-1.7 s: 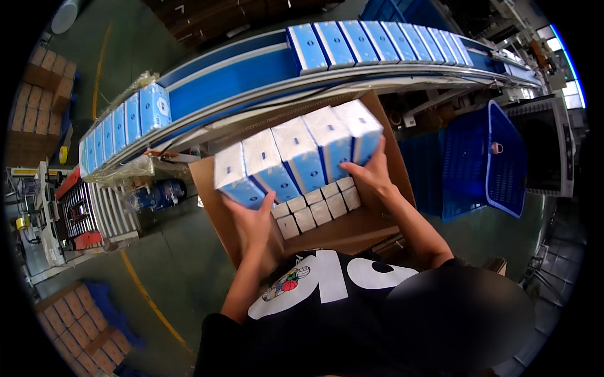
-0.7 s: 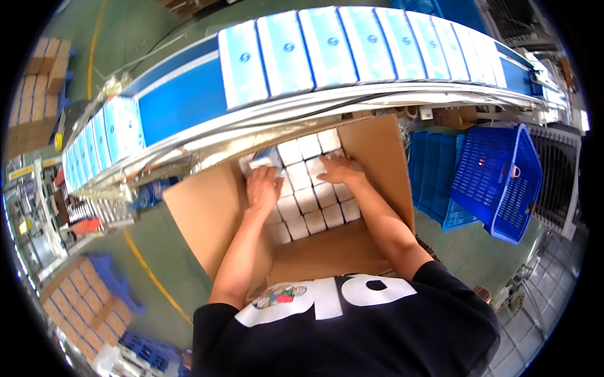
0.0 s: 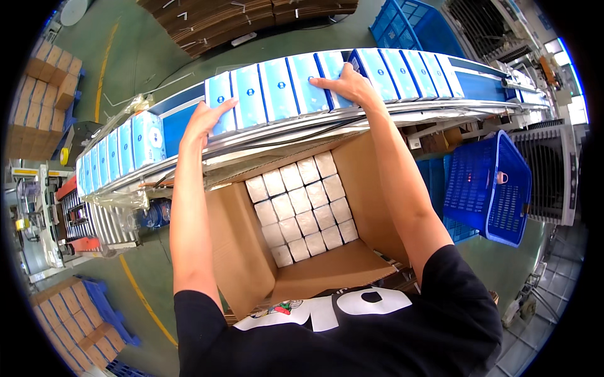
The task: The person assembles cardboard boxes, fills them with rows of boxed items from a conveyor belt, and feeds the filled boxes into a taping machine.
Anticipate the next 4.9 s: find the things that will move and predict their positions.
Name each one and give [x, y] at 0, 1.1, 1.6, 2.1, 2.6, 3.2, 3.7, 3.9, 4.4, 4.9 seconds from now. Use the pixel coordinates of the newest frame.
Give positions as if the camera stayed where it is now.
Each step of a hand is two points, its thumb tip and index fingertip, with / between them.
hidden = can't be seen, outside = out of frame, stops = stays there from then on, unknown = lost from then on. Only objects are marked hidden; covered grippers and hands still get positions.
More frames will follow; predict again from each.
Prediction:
row of five blue-and-white tissue packs: [279, 90] [316, 256] [317, 243] [318, 245] [318, 244] [318, 249] [322, 255] [327, 257] stops
row of five blue-and-white tissue packs: [411, 75] [411, 75] [411, 75] [411, 75] [411, 75] [411, 75] [411, 75] [411, 75] [411, 75] [245, 107]
left hand: [235, 103]/[230, 99] [289, 261]/[271, 246] [293, 251]/[267, 229] [290, 253]/[294, 232] [288, 253]/[295, 234] [284, 254]/[287, 245] [286, 244]/[273, 229] [281, 242]/[277, 238] [215, 140]/[216, 134] [187, 118]/[181, 109]
right hand: [313, 83]/[345, 73] [347, 238]/[361, 199] [329, 228]/[322, 211] [314, 232]/[319, 224] [328, 248]/[324, 230] [337, 259]/[339, 250] [328, 240]/[336, 232] [329, 215]/[322, 207] [335, 80]/[334, 76] [303, 95]/[331, 56]

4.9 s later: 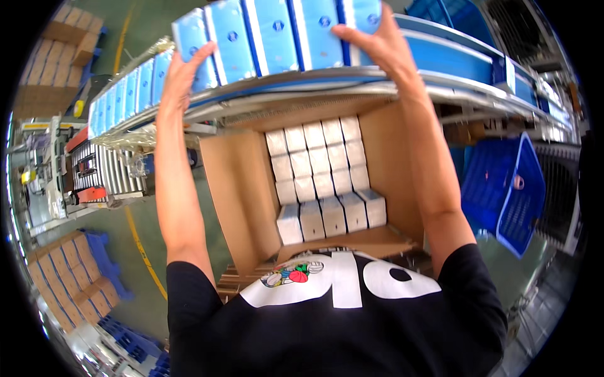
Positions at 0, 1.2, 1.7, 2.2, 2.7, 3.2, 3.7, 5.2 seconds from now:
row of five blue-and-white tissue packs: [277, 36] [329, 190] [347, 199] stops
row of five blue-and-white tissue packs: [130, 97] [130, 97] [217, 66] [348, 21] [347, 182] [337, 164] [342, 173] [350, 169]
left hand: [211, 48]/[205, 44] [115, 100]/[110, 112] [163, 65]/[162, 66] [260, 37]/[250, 26] [300, 179]/[273, 147] [315, 155]/[298, 152] [124, 94]/[124, 93] [332, 42]/[304, 20]
right hand: [337, 38]/[369, 10] [353, 186]/[355, 172] [373, 62]/[369, 53] [367, 28]/[396, 19] [387, 172]/[418, 141] [335, 144]/[344, 140] [337, 163]/[334, 156] [366, 161]/[369, 146]

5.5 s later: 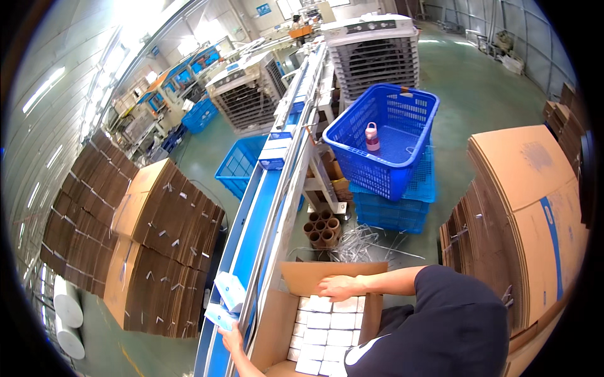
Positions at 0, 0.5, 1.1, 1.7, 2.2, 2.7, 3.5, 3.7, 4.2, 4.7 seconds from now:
row of five blue-and-white tissue packs: hidden hidden hidden hidden hidden hidden [235, 282] [226, 288] [250, 329] [290, 331]
left hand: [235, 322]/[220, 327] [236, 317]/[222, 321] [240, 316]/[225, 319] [236, 319]/[226, 319] [235, 323]/[227, 320] [235, 326]/[224, 323] [227, 303]/[226, 310] [219, 308]/[217, 313] [265, 371]/outside [308, 356]/[283, 352]
right hand: [332, 301]/[320, 295] [348, 300]/[335, 286] [350, 296]/[342, 287] [349, 297]/[343, 291] [350, 298]/[345, 293] [297, 201]/[297, 201] [252, 254]/[245, 233] [245, 261]/[238, 240] [283, 306]/[272, 273] [312, 313]/[295, 303]

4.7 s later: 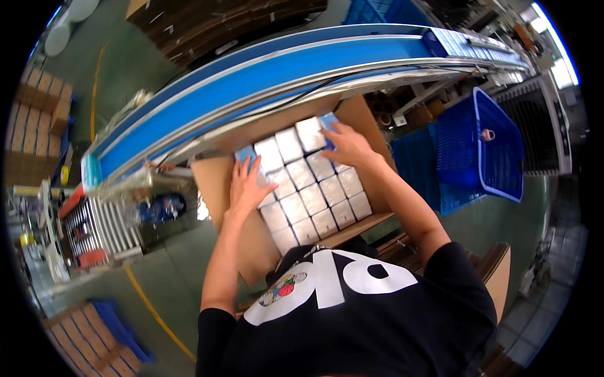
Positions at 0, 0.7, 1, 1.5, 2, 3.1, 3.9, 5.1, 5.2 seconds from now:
brown cardboard box: [297, 188] [297, 188] [307, 192] [298, 187] [301, 189] [289, 207] [353, 190] [281, 238] [255, 257]
row of five blue-and-white tissue packs: [288, 146] [284, 165] [293, 165] hidden hidden hidden hidden hidden hidden
left hand: [272, 183]/[258, 156] [265, 213]/[258, 197] [268, 225]/[258, 206] [284, 242]/[279, 216] [280, 217]/[265, 192] [255, 266]/[245, 267] [324, 161]/[322, 155] [238, 264]/[246, 261] [221, 288]/[227, 284]
right hand: [325, 156]/[324, 131] [315, 142]/[313, 138] [290, 138]/[286, 127] [312, 182]/[315, 179] [326, 169]/[327, 164] [305, 167]/[301, 134] [379, 191]/[383, 195] [316, 189]/[318, 187] [270, 209]/[276, 202]

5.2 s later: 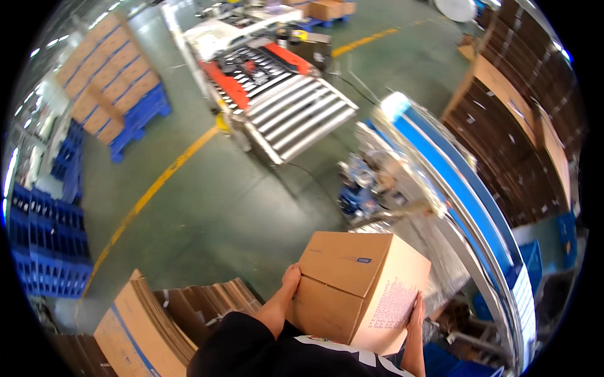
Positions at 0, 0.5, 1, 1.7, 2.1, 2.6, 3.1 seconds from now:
brown cardboard box: [359, 292] [239, 192] [273, 108] [296, 85] [291, 89] [275, 76] [272, 66]
left hand: [296, 261]/[296, 264] [178, 186]/[183, 191] [232, 81]/[230, 88] [271, 89]/[257, 77] [276, 97]/[265, 105] [258, 80]/[249, 85] [269, 133]/[267, 137]
right hand: [422, 293]/[415, 291] [310, 173]/[304, 181] [326, 121]/[316, 125] [321, 69]/[328, 71] [310, 78]/[319, 65] [289, 60]/[297, 50] [293, 106]/[295, 102]

